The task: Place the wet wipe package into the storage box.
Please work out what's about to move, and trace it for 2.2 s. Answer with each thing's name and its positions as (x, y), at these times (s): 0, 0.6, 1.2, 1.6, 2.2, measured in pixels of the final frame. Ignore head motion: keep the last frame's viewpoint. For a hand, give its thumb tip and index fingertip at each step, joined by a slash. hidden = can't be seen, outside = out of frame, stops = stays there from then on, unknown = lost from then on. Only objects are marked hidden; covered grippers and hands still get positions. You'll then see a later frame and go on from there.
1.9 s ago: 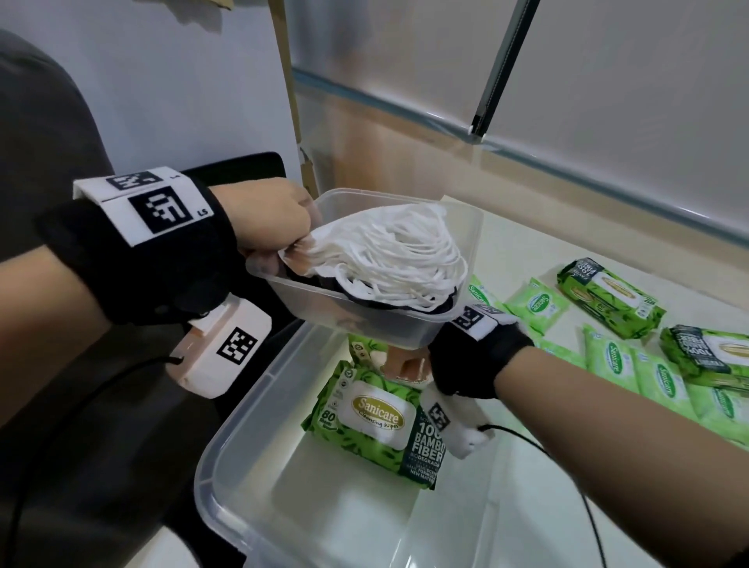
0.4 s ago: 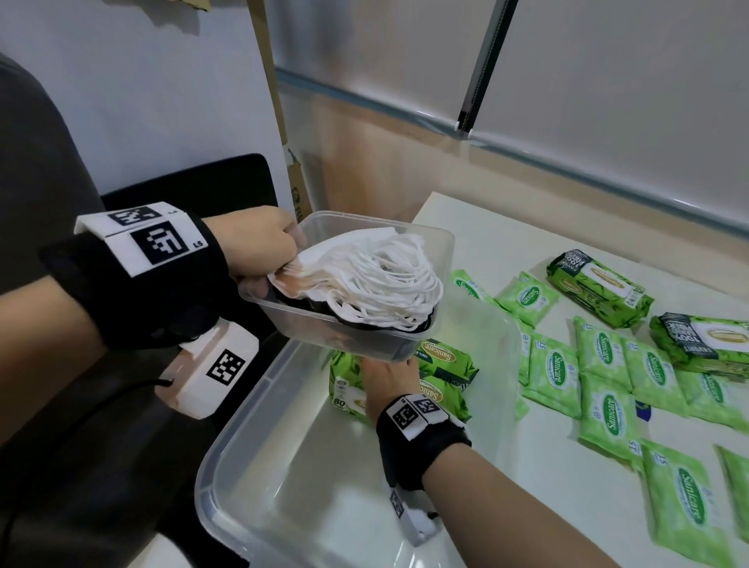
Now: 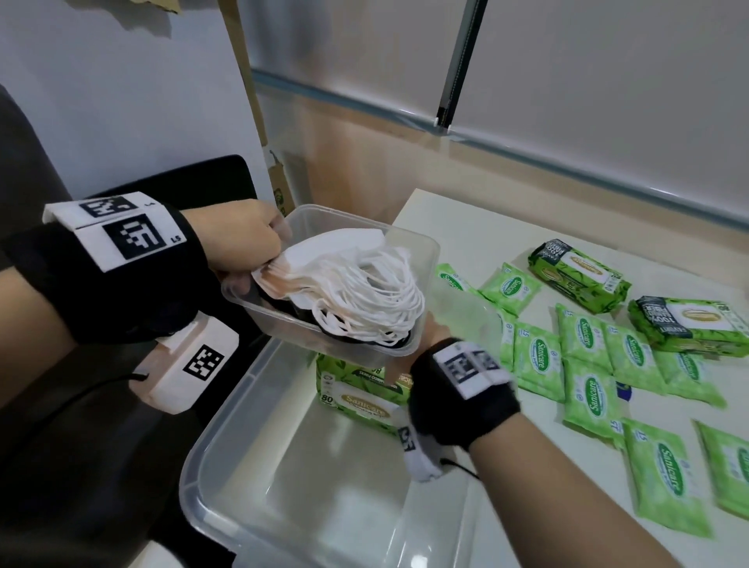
clear tub of face masks: (334, 285) (399, 356) hidden hidden hidden
large green wipes pack: (579, 275) (579, 275) (579, 275) (591, 278) (575, 291)
left hand: (259, 249)/(276, 260) (373, 305)/(360, 302) (625, 288)/(642, 287) (582, 277)/(595, 259) (573, 299)/(586, 267)
right hand: (372, 360)/(390, 327) (632, 410)/(625, 404) (738, 340)/(734, 347) (707, 325)/(702, 342) (687, 311)/(675, 327)

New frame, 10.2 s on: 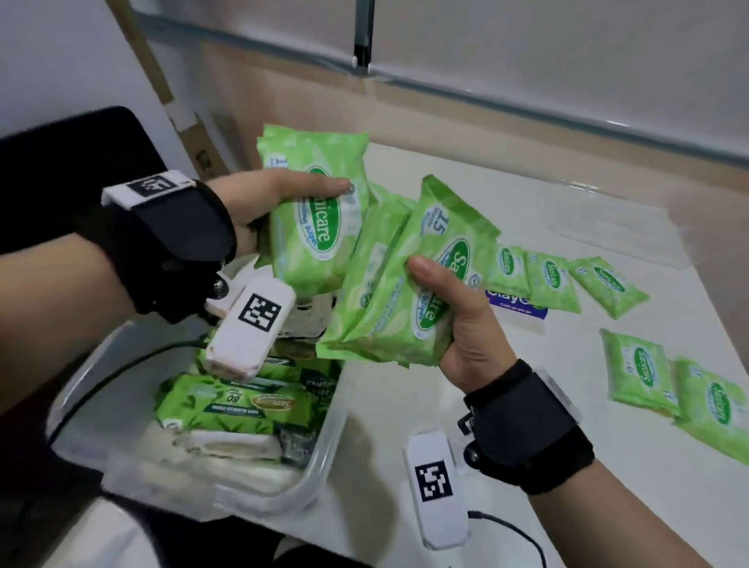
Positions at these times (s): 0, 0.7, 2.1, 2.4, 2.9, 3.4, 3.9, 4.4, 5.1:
large green wipes pack: (240, 408) (240, 408) (240, 408) (240, 408) (240, 408) (240, 408) (240, 408) (240, 408) (235, 392)
bunch of small green wipes packs: (410, 281) (238, 405) (255, 401) (242, 412) (232, 417) (234, 426) (238, 450) (229, 456) (252, 461)
bunch of small green wipes packs: (314, 208) (138, 408) (193, 420) (202, 423) (164, 432) (135, 446) (135, 446) (153, 432) (177, 438)
left hand: (365, 197)/(356, 209) (142, 440)/(203, 389) (173, 442)/(226, 395) (189, 441)/(225, 395) (168, 477)/(221, 388) (190, 410)/(201, 393) (206, 445)/(223, 417) (177, 430)/(204, 405) (218, 390)/(210, 350)
right hand: (402, 278)/(391, 257) (207, 452)/(244, 370) (239, 433)/(265, 359) (228, 441)/(261, 355) (222, 444)/(234, 376) (213, 473)/(234, 410) (211, 447)/(258, 419) (220, 446)/(230, 426) (233, 440)/(263, 388)

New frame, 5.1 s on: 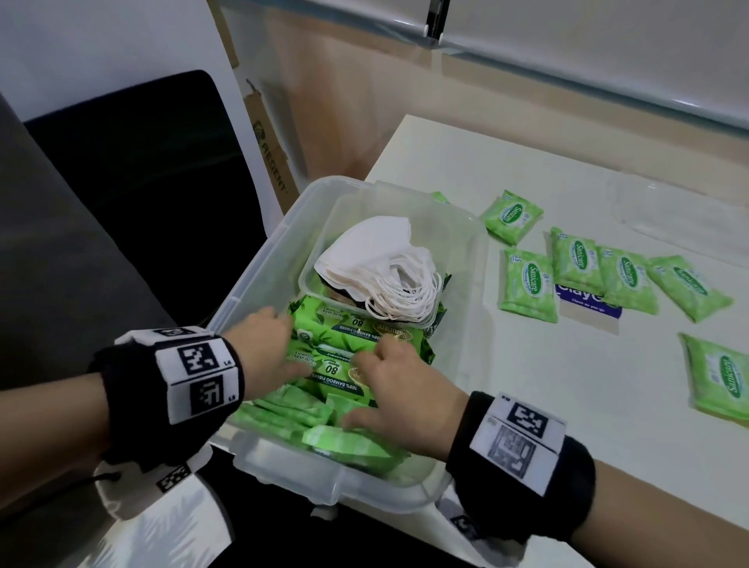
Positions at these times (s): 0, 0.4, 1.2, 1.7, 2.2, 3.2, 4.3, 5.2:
bunch of small green wipes packs: (351, 443) (351, 443) (350, 443) (353, 445) (355, 446) (369, 460) hidden hidden
bunch of small green wipes packs: (279, 412) (279, 412) (281, 421) (280, 417) (283, 421) (281, 434) hidden hidden
small green wipes pack: (530, 285) (530, 285) (530, 285) (530, 285) (530, 285) (530, 285) (551, 280) (558, 232)
small green wipes pack: (720, 378) (720, 378) (720, 378) (720, 378) (720, 378) (720, 378) (729, 366) (676, 272)
left hand: (314, 369)/(299, 327) (302, 379)/(315, 299) (298, 416)/(313, 400) (268, 379)/(271, 388) (300, 391)/(306, 390) (315, 430)/(327, 422) (567, 286)/(530, 281) (585, 219)/(529, 223)
right hand: (339, 421)/(357, 370) (360, 421)/(382, 348) (348, 419)/(363, 423) (380, 412)/(374, 415) (352, 403)/(341, 414) (344, 460)/(324, 439) (692, 361)/(711, 357) (659, 255)/(661, 276)

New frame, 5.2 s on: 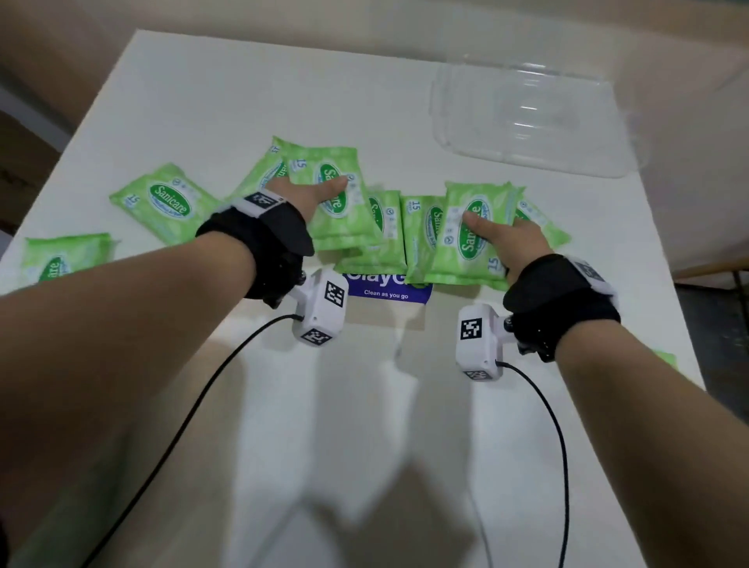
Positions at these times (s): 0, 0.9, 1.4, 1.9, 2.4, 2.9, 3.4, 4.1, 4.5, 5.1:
small green wipes pack: (328, 197) (305, 251) hidden hidden hidden outside outside outside outside outside
small green wipes pack: (473, 233) (396, 306) hidden hidden outside outside outside outside outside outside
small green wipes pack: (377, 232) (250, 180) outside hidden hidden outside outside outside outside outside
small green wipes pack: (424, 234) (209, 283) hidden hidden hidden hidden hidden hidden hidden hidden
left hand: (344, 175)/(293, 190) (359, 234)/(315, 225) unknown
right hand: (454, 208)/(479, 227) (385, 271)/(367, 272) unknown

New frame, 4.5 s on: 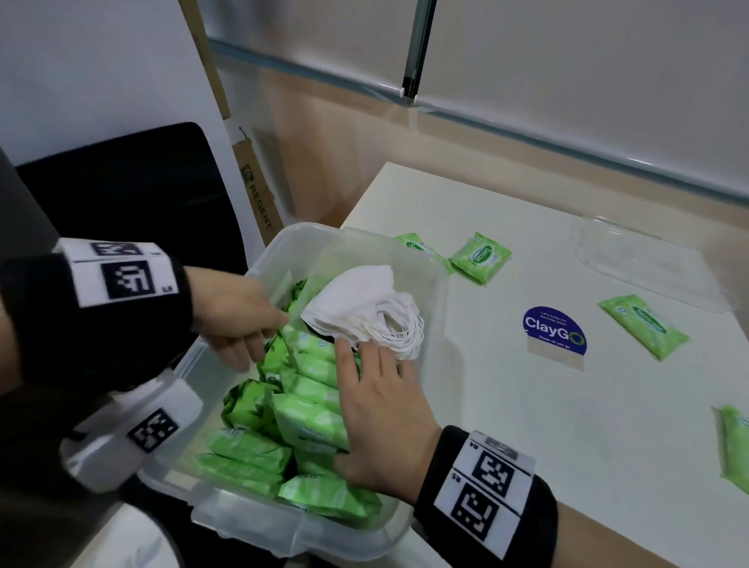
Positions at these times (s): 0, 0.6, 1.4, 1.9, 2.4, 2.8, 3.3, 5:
small green wipes pack: (310, 424) (323, 438) hidden hidden hidden hidden hidden hidden
small green wipes pack: (310, 361) (345, 379) hidden hidden hidden hidden hidden hidden
small green wipes pack: (314, 394) (342, 411) hidden hidden hidden hidden hidden hidden
small green wipes pack: (736, 445) (736, 445) outside (678, 364) (634, 323) (621, 311) (597, 300) (501, 277)
small green wipes pack: (644, 324) (644, 324) (644, 324) (644, 324) (625, 302) hidden hidden hidden
small green wipes pack: (421, 249) (421, 249) (421, 249) (421, 249) (409, 248) (454, 228) (517, 261) hidden
small green wipes pack: (480, 256) (480, 256) (480, 256) (480, 256) (480, 256) (480, 256) (498, 242) hidden
left hand: (291, 318)/(272, 346) (352, 315)/(302, 343) (499, 277)/(476, 250) (455, 267)/(437, 259) (430, 264)/(406, 263) (458, 214)/(428, 224) (527, 257)/(482, 254) unknown
right hand: (336, 443)/(339, 330) (366, 378)/(361, 366) (714, 421)/outside (651, 346)/(671, 362) (612, 302)/(624, 320) (602, 301)/(609, 306) (585, 291)/(592, 295) (491, 270)/(488, 271)

